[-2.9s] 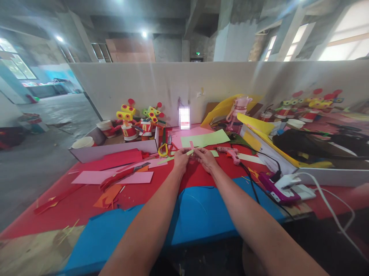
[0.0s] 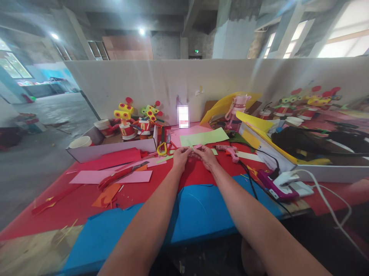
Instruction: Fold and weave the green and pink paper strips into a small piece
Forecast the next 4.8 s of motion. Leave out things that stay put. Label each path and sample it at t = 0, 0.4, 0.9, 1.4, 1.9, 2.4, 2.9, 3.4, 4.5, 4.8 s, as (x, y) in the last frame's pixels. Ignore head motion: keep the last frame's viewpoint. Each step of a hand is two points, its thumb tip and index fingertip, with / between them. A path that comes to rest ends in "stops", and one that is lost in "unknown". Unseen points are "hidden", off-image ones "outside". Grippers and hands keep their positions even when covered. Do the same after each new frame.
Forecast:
right hand: (193, 149)/(195, 149) (193, 148)/(195, 148) (199, 142)/(198, 146) (194, 147)/(194, 148) (193, 148)/(192, 149) (195, 146)/(195, 147) (193, 147)/(193, 148) (190, 149)/(193, 151) (193, 148)/(194, 148) (194, 148)/(195, 148)

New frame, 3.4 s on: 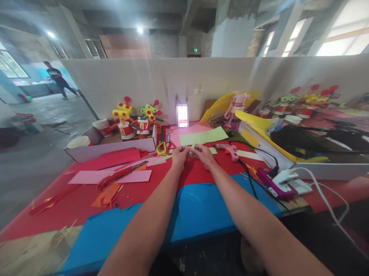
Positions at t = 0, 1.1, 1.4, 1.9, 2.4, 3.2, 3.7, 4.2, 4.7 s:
right hand: (190, 148)/(193, 150) (192, 147)/(193, 147) (193, 147)/(194, 147) (199, 141)/(201, 145) (192, 146)/(194, 147) stops

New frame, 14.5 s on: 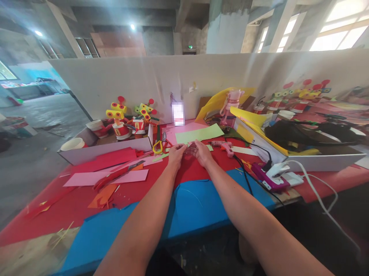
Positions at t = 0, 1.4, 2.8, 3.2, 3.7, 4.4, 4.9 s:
pink hot glue gun: (225, 145) (225, 145) (225, 142) (224, 142) (212, 134) (203, 140) (203, 141)
right hand: (191, 140)/(192, 144) (187, 147)/(188, 144) (225, 147)/(226, 147) (228, 149)/(230, 149) (212, 145)/(214, 151) (205, 152)/(203, 150) (204, 154)/(204, 147)

